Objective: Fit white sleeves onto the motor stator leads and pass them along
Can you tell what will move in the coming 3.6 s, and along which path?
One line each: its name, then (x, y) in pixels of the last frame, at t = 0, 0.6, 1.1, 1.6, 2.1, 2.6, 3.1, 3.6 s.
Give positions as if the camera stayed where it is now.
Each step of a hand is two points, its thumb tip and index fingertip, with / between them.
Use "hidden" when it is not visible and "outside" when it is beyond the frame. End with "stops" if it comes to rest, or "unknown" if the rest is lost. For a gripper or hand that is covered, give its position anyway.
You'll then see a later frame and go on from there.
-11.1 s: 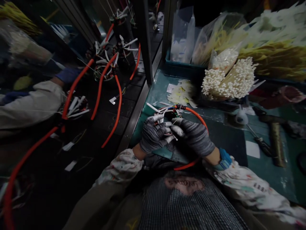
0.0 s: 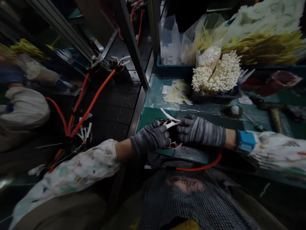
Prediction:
left hand: (164, 138)/(166, 143) (185, 125)/(188, 120) (197, 153)/(196, 132) (184, 148)/(187, 141) (168, 97)/(165, 95) (152, 96)/(150, 85) (176, 149)/(179, 140) (170, 156)/(170, 152)
right hand: (177, 136)/(175, 139) (205, 145)/(201, 139) (202, 148)/(205, 144) (203, 121)/(202, 124) (184, 136)/(182, 136) (189, 132)/(186, 130) (197, 127)/(191, 128) (170, 141)/(164, 135)

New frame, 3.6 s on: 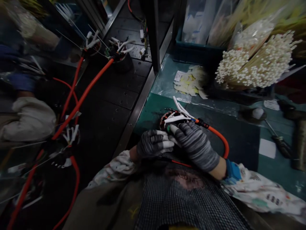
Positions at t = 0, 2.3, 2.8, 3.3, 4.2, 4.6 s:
motor stator with orange cable: (173, 126) (195, 136) (200, 135) (183, 122) stops
left hand: (171, 150)/(172, 147) (194, 148)/(197, 124) (198, 148)/(204, 123) (177, 125)/(183, 115) (184, 136)/(184, 134) (186, 137)/(185, 134)
right hand: (174, 135)/(168, 127) (200, 149)/(196, 143) (199, 145)/(195, 133) (190, 122)/(185, 121) (269, 85)/(277, 86) (287, 123)/(297, 124)

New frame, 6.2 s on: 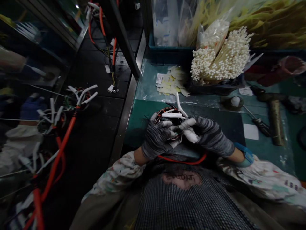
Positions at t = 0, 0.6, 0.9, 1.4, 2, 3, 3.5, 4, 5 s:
thin white cable tie: (178, 130) (178, 131) (181, 130) (185, 130) (191, 129) (192, 114) (193, 114) stops
left hand: (178, 139)/(174, 137) (179, 140)/(176, 135) (177, 139)/(175, 136) (179, 137)/(176, 134) (162, 133)/(163, 132) (174, 136)/(169, 133) (176, 139)/(170, 132) (176, 138)/(170, 133) (174, 138)/(170, 133)
right hand: (181, 130)/(180, 130) (180, 141)/(177, 139) (181, 140)/(176, 141) (166, 117)/(166, 119) (169, 115)/(162, 108) (196, 88)/(203, 87) unknown

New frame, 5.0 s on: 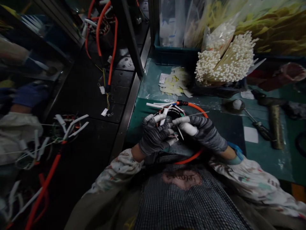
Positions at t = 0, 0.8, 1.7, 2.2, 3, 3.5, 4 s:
motor stator with orange cable: (172, 123) (173, 122) (170, 120) (171, 125) (173, 136) (183, 131) (195, 123)
small white glue bottle: (237, 104) (237, 104) (235, 101) (222, 127) (191, 151) (204, 149) (211, 138)
thin white cable tie: (198, 114) (196, 115) (190, 113) (191, 122) (195, 142) (203, 137) hidden
thin white cable tie: (180, 132) (178, 135) (172, 140) (175, 147) (182, 162) (189, 159) (200, 154)
left hand: (175, 137)/(172, 132) (175, 136)/(173, 133) (169, 115)/(167, 106) unknown
right hand: (178, 123)/(173, 124) (176, 148)/(174, 147) (230, 100)/(235, 101) (218, 129)/(218, 123) (182, 152)/(177, 145) (197, 148)/(193, 141) (206, 136)/(206, 130)

